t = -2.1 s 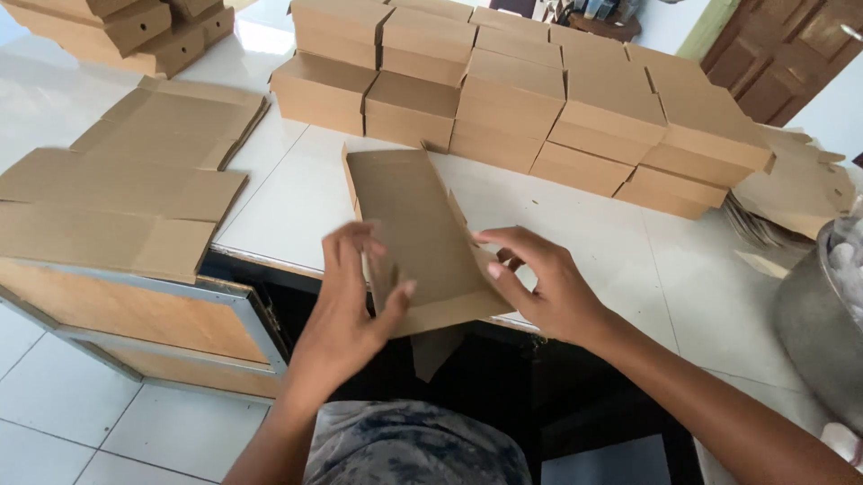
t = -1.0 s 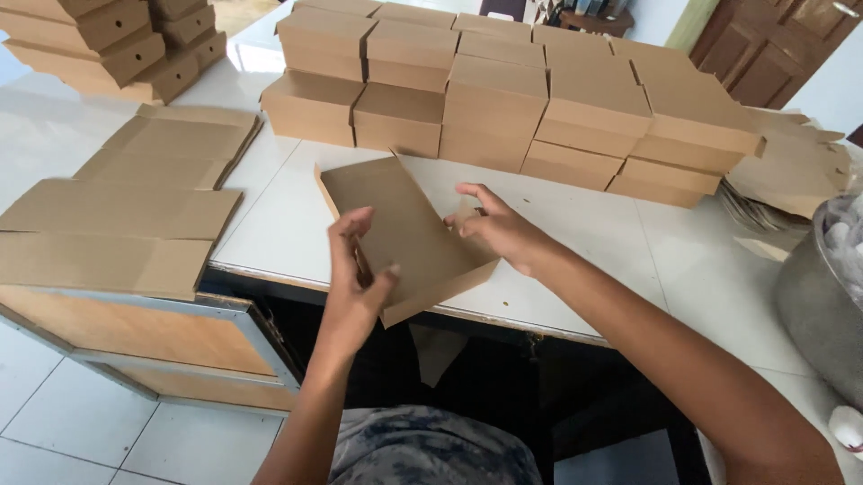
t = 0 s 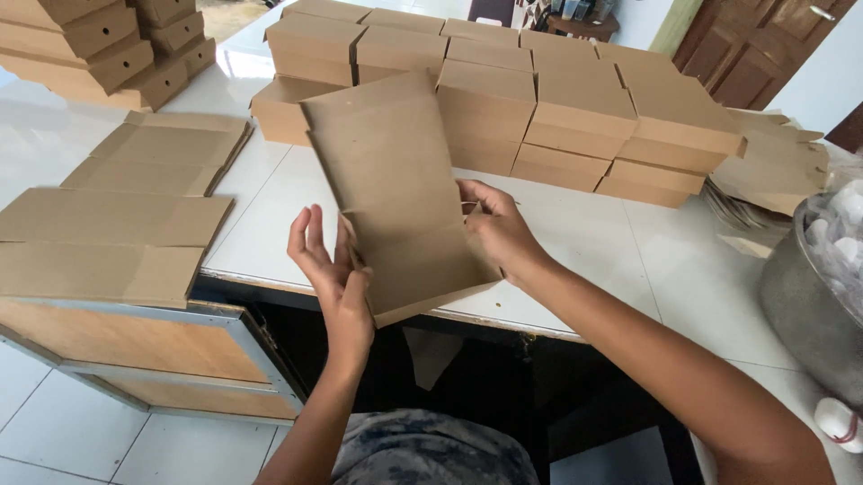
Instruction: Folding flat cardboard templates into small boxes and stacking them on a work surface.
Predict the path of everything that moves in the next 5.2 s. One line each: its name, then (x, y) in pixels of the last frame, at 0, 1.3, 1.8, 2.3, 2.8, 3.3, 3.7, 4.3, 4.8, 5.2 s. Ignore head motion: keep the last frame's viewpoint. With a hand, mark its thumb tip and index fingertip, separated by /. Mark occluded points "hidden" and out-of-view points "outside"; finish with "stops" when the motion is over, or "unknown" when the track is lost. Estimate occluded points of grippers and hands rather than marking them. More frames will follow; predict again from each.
brown cardboard box: (402, 209) (431, 215) (435, 228) (433, 228) (432, 230) (426, 227) (430, 230) (428, 222) (412, 225) (397, 224)
left hand: (370, 281)/(307, 210) (371, 194)/(346, 147) (379, 207)/(379, 170) (379, 198)/(379, 166) (377, 195)/(376, 164) (360, 186)/(359, 157) (374, 198)/(356, 166) (393, 243)/(366, 163) (359, 214)/(361, 179) (337, 204)/(347, 187)
right hand: (466, 230)/(437, 185) (494, 179)/(511, 120) (497, 182)/(497, 150) (485, 186)/(503, 150) (486, 191)/(486, 166) (519, 292)/(469, 171) (459, 225)/(467, 187) (490, 186)/(489, 218) (475, 211)/(462, 181) (468, 240)/(458, 176)

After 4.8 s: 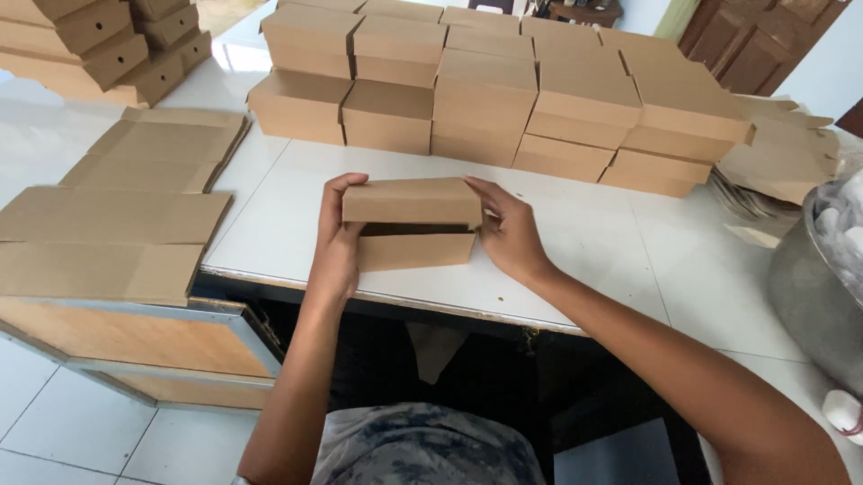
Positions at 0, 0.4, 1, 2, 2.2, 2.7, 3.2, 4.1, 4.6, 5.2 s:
left hand: (359, 211)/(360, 175) (336, 200)/(346, 184) (355, 203)/(360, 163) (348, 238)/(352, 182) (371, 279)/(368, 190) (367, 249)/(364, 209) (367, 254)/(365, 210) (373, 251)/(367, 204) (371, 249)/(367, 206) (360, 257)/(377, 186)
right hand: (476, 206)/(463, 175) (469, 236)/(459, 170) (473, 217)/(465, 169) (476, 217)/(464, 171) (477, 217)/(461, 172) (460, 239)/(448, 187) (466, 236)/(448, 199) (457, 233)/(450, 196) (459, 228)/(451, 198) (457, 234)/(454, 212)

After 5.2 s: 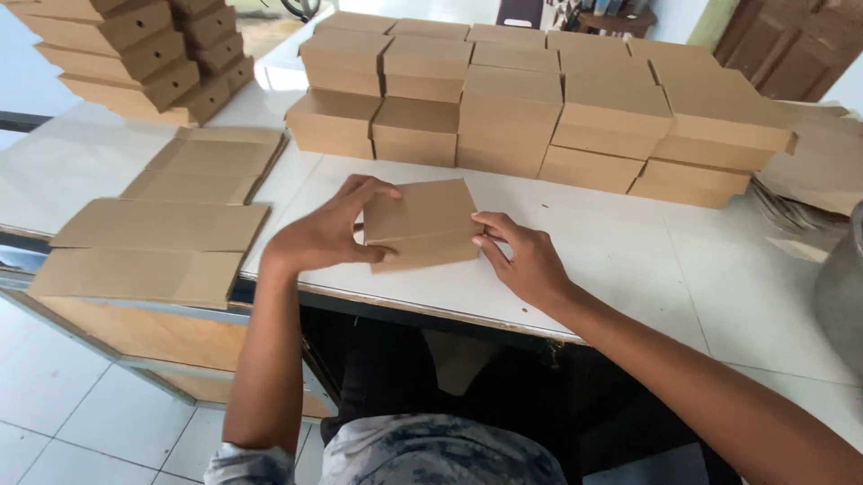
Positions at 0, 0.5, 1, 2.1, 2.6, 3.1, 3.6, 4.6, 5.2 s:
brown cardboard box: (421, 224) (375, 88) (407, 102) (414, 98) stops
flat cardboard box template: (170, 213) (170, 213) (170, 213) (170, 213) (170, 213) (168, 220) (191, 210) (181, 217) (182, 197)
left hand: (382, 263)/(400, 196) (328, 112)/(356, 55) (372, 108)/(395, 75) (394, 82)/(370, 44) (283, 316)/(282, 255) (160, 275)/(185, 260) (156, 234)/(150, 234) (155, 277)/(166, 266) (94, 225)/(97, 245)
right hand: (478, 242)/(475, 221) (481, 238)/(473, 221) (481, 245)/(469, 241) (473, 247)/(467, 248) (476, 248)/(470, 251) (478, 249)/(470, 252) (479, 252)/(473, 256) stops

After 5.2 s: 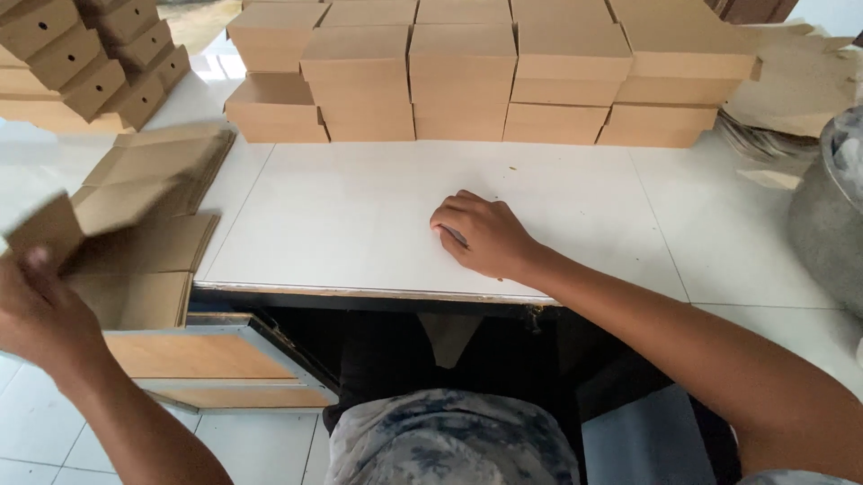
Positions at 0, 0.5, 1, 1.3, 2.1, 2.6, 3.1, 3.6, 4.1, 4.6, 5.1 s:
flat cardboard box template: (115, 209) (37, 133) (367, 269) (381, 274) (427, 150) (432, 182) (405, 206) (420, 227) (413, 233) (393, 230) (402, 230)
left hand: (31, 251)/(40, 272) (78, 332)/(68, 341) (455, 373)/(468, 349) (469, 377)/(483, 351) (411, 258)/(424, 247) (429, 252)/(421, 246) (418, 244)/(403, 247) (414, 314)/(418, 261) (333, 308)/(336, 295) (344, 252)/(318, 221) (371, 269)/(372, 243)
right hand: (444, 228)/(441, 235) (438, 226)/(434, 225) (440, 190)/(412, 166) (430, 233)/(407, 208) (514, 123)/(499, 80) (466, 183)/(459, 172) (461, 247)/(449, 207) (441, 314)/(432, 240) (468, 266)/(448, 258) (468, 237)/(444, 193) (454, 250)/(434, 222)

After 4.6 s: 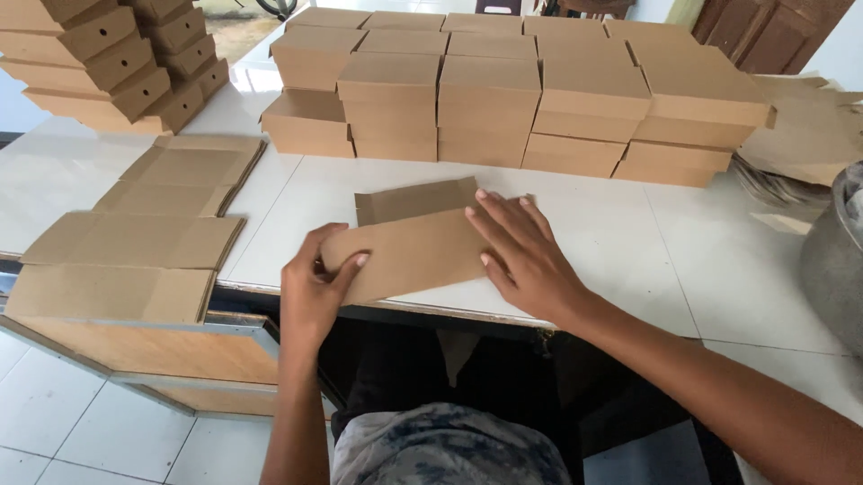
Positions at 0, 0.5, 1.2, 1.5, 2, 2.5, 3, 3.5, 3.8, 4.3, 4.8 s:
flat cardboard box template: (415, 242) (423, 243) (419, 249) (413, 246) (417, 240) (416, 238) (419, 237) (427, 261) (431, 259) (434, 261) (440, 266)
left hand: (366, 260)/(344, 228) (390, 279)/(392, 253) (418, 237)/(414, 190) (408, 214)/(405, 187) (395, 179)/(407, 172) (398, 181)/(425, 167) (399, 176)/(425, 162) (408, 180)/(416, 168) (408, 179)/(425, 164) (395, 154)/(399, 153) (410, 157)/(410, 158)
right hand: (485, 254)/(466, 211) (471, 267)/(453, 237) (496, 255)/(470, 235) (478, 260)/(464, 222) (452, 307)/(455, 245) (451, 300)/(432, 238) (464, 286)/(454, 213) (454, 338)/(448, 295) (478, 322)/(434, 272) (485, 331)/(502, 302) (483, 308)/(472, 295)

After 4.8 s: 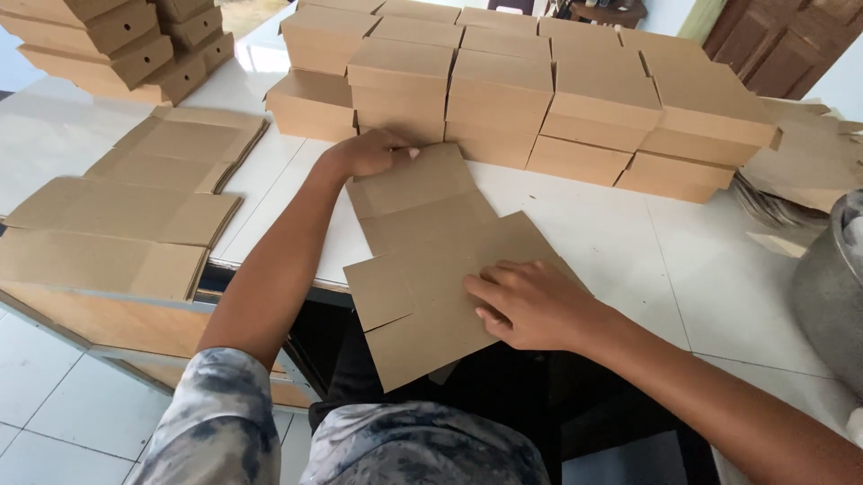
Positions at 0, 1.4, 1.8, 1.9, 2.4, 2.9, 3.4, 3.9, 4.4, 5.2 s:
flat cardboard box template: (442, 263) (489, 309) (493, 311) (492, 310) (497, 308) (469, 266) (472, 268) (456, 251) (448, 257) (444, 263)
left hand: (420, 151)/(419, 152) (461, 189)/(482, 188) (470, 193)/(473, 191) (469, 196)/(474, 187) (468, 203)/(447, 195) (469, 152)/(450, 155) (458, 175)/(449, 176) (433, 172)/(451, 163) (426, 179)/(450, 177) (438, 228)/(465, 186)
right hand: (485, 308)/(474, 294) (502, 212)/(495, 185) (494, 218)/(485, 193) (486, 217)/(483, 192) (504, 197)/(507, 170) (540, 180)/(540, 159) (550, 181)/(548, 186) (523, 207)/(487, 194) (513, 228)/(467, 220) (470, 240)/(456, 210)

